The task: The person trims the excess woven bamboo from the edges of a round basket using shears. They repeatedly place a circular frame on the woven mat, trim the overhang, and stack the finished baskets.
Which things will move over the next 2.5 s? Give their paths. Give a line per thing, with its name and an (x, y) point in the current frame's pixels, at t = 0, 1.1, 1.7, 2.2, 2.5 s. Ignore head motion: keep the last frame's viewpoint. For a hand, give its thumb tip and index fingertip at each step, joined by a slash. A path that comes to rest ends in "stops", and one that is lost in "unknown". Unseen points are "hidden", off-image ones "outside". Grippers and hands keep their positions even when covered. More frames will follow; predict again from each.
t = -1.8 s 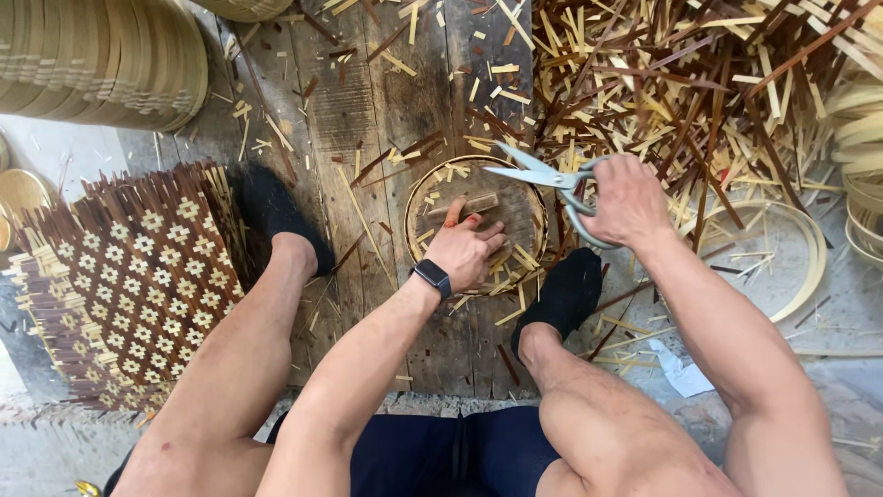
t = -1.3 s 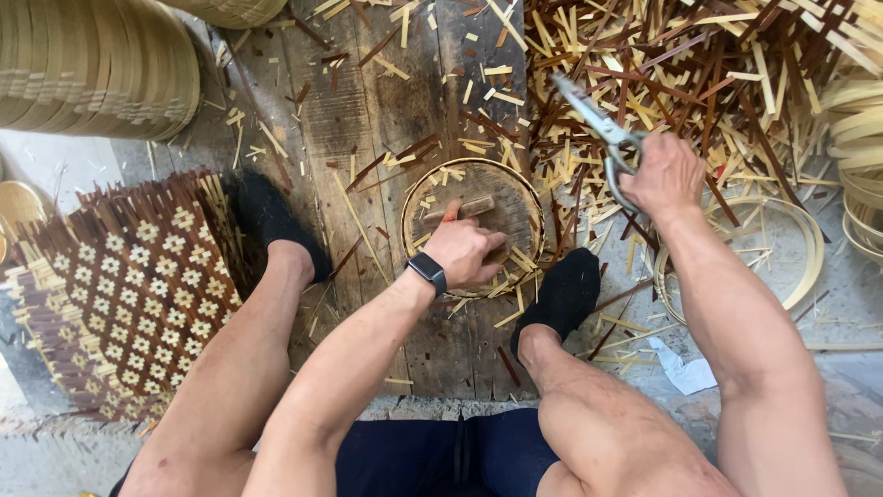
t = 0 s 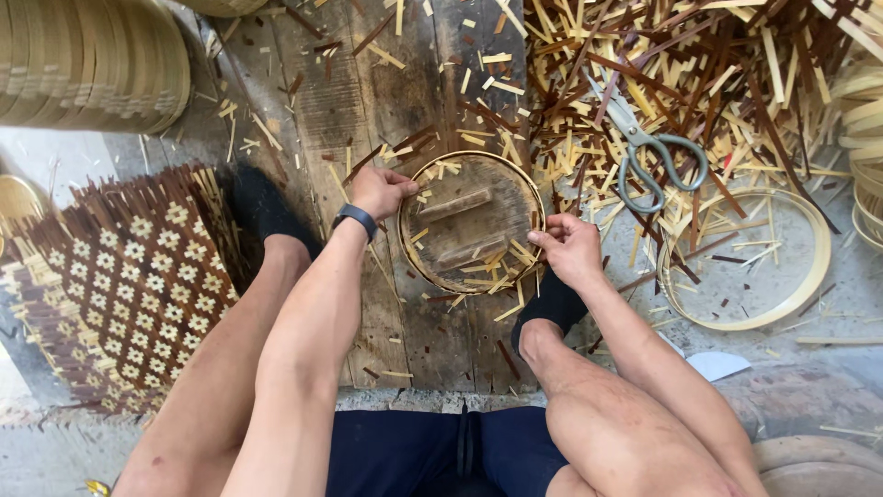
round wooden mold with handles: (470, 222) (484, 193) (541, 181) (533, 163) (563, 190)
round woven bamboo basket: (470, 224) (484, 195) (526, 175) (520, 159) (451, 156)
left hand: (415, 188)/(407, 185) (447, 246)/(443, 246) (518, 229)/(489, 184) (515, 214)/(488, 162) (388, 154)/(385, 138)
right hand: (532, 233)/(542, 222) (617, 180)/(621, 176) (515, 211)/(531, 172) (511, 237)/(514, 190) (590, 231)/(556, 203)

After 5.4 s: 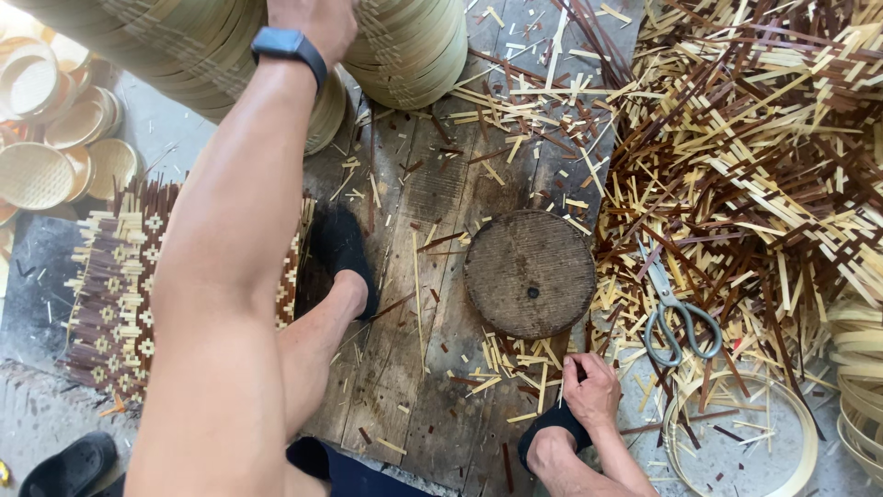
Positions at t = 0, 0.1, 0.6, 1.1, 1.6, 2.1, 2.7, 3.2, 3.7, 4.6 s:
brown flower-patterned woven mat: (193, 283) (193, 283) (210, 278) (304, 250) (543, 287) (554, 289) (557, 277) stops
pale bamboo hoop: (741, 435) (741, 435) (741, 435) (741, 435) (741, 435) (741, 435) (764, 466) (837, 475) outside (595, 326)
right hand: (568, 360)/(569, 360) (569, 361)/(571, 360) (571, 360)/(573, 359) (578, 351)/(572, 350) (596, 325)/(599, 311) (625, 336)/(636, 328) (692, 483)/(698, 478) outside (560, 423)/(585, 412) (763, 321)/(705, 316)

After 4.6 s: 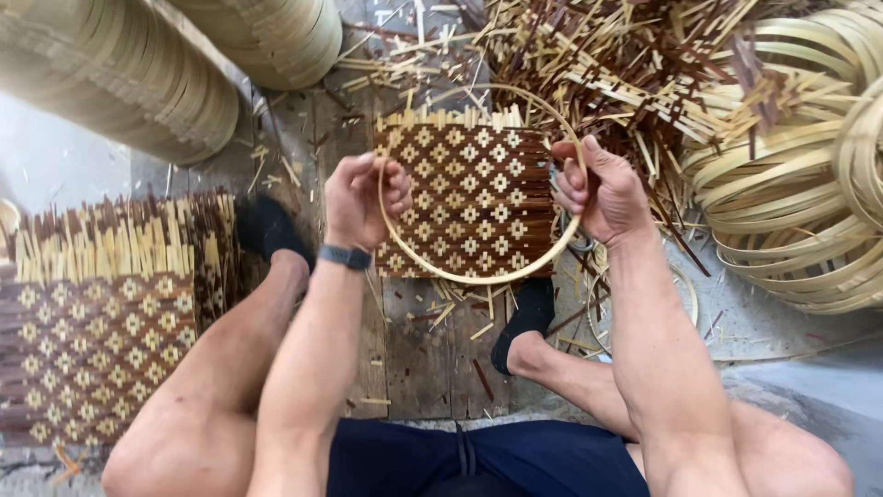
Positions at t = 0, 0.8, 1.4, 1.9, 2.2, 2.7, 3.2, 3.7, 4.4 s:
brown flower-patterned woven mat: (464, 196) (464, 196) (464, 196) (464, 196) (464, 196) (464, 196) (464, 196) (464, 196) (442, 187)
pale bamboo hoop: (483, 184) (472, 228) (470, 188) (449, 180) (454, 211) (449, 204) (447, 196) (446, 201) (444, 207)
left hand: (368, 145)/(390, 168) (412, 153)/(403, 177) (375, 151)/(384, 177) (378, 163)/(377, 172) (396, 209)/(388, 212) (388, 215)/(382, 207) (384, 207)/(377, 203) (387, 211)/(378, 204) (425, 183)/(419, 171)
right hand: (591, 134)/(557, 150) (544, 160)/(547, 198) (567, 146)/(561, 187) (521, 177)/(524, 168) (515, 208)/(519, 188) (506, 198)/(513, 194) (504, 191)/(508, 187) (503, 196)/(510, 192) (434, 271)/(442, 208)

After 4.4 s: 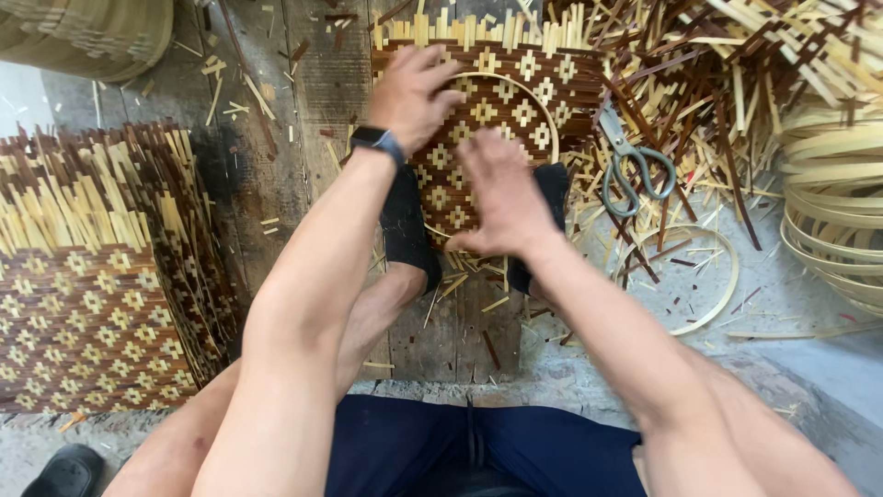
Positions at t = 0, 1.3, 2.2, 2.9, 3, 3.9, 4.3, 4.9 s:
brown flower-patterned woven mat: (486, 135) (491, 136) (476, 159) (487, 175) (486, 176) (473, 190) (483, 155) (468, 137)
pale bamboo hoop: (481, 155) (484, 159) (473, 163) (491, 172) (490, 172) (473, 194) (483, 155) (468, 137)
left hand: (455, 97)/(447, 75) (476, 75)/(477, 66) (481, 70)/(465, 82) (425, 117)/(415, 116) (423, 115)/(418, 120) (432, 173)/(400, 138) (392, 181)/(363, 160) (383, 79)/(375, 93)
right hand: (457, 229)/(476, 143) (433, 227)/(432, 189) (543, 89)/(541, 126) (433, 87)/(465, 81) (433, 85)/(466, 85) (446, 267)/(433, 210) (656, 256)/(689, 208) (535, 143)/(546, 141)

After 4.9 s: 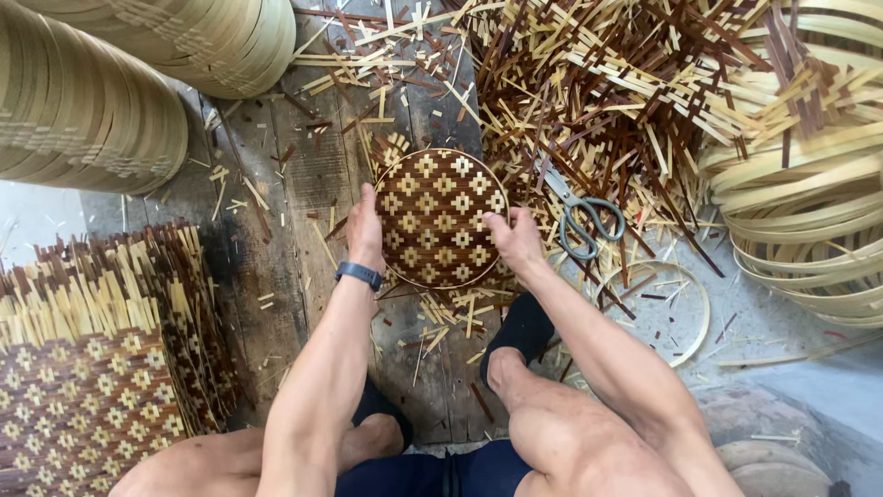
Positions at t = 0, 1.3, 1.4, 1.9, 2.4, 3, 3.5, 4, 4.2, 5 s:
large grey-handled shears: (571, 202) (571, 202) (571, 202) (571, 202) (578, 217) (567, 283) (550, 247) (548, 232) (509, 215) (539, 227)
round wooden mold with handles: hidden (448, 207) (446, 218) (454, 260) (447, 246) (448, 244) (450, 243) (452, 249) stops
brown flower-patterned woven mat: (440, 218) (452, 213) (452, 222) (455, 266) (450, 254) stops
left hand: (363, 185)/(363, 195) (274, 229)/(262, 221) (260, 224)/(249, 214) (468, 251)/(409, 234) (476, 266)/(420, 215) (479, 267)/(424, 215) (474, 271)/(428, 213) (469, 280)/(439, 215) (462, 283)/(444, 214) (479, 288)/(448, 225)
right hand: (492, 215)/(507, 212) (431, 255)/(447, 186) (431, 259)/(441, 191) (537, 221)/(556, 204) (571, 254)/(605, 234) (557, 301)/(579, 302) (548, 262)/(571, 258) (550, 248)/(574, 232) (534, 239)/(548, 221) (549, 240)/(569, 225)

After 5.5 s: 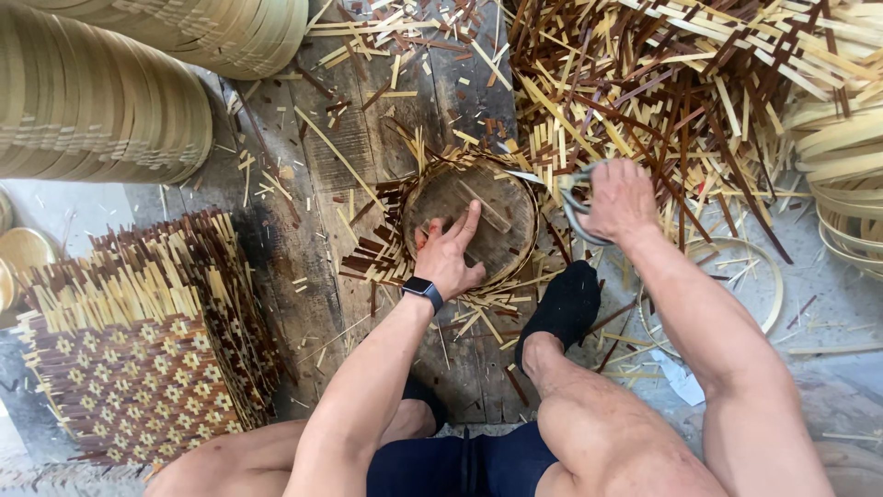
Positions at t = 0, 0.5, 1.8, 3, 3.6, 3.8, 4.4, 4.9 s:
large grey-handled shears: (566, 184) (555, 188) (566, 179) (542, 185) (532, 179) (561, 183) (578, 130) (709, 233)
ragged woven bamboo offcut: hidden (577, 166) (575, 200) (582, 214) (579, 219) (617, 216) (626, 180) (810, 161)
left hand: (480, 270)/(475, 199) (507, 234)/(460, 191) (466, 269)/(500, 232) (494, 276)/(491, 201) (470, 282)/(499, 214) (479, 258)/(470, 191) (489, 271)/(476, 201) (494, 274)/(479, 205)
right hand: (582, 199)/(605, 184) (570, 208)/(602, 191) (601, 191)/(605, 187) (604, 158)/(587, 158) (599, 153)/(576, 157) (622, 151)/(601, 154) (675, 115)/(633, 108) (680, 247)/(713, 256)

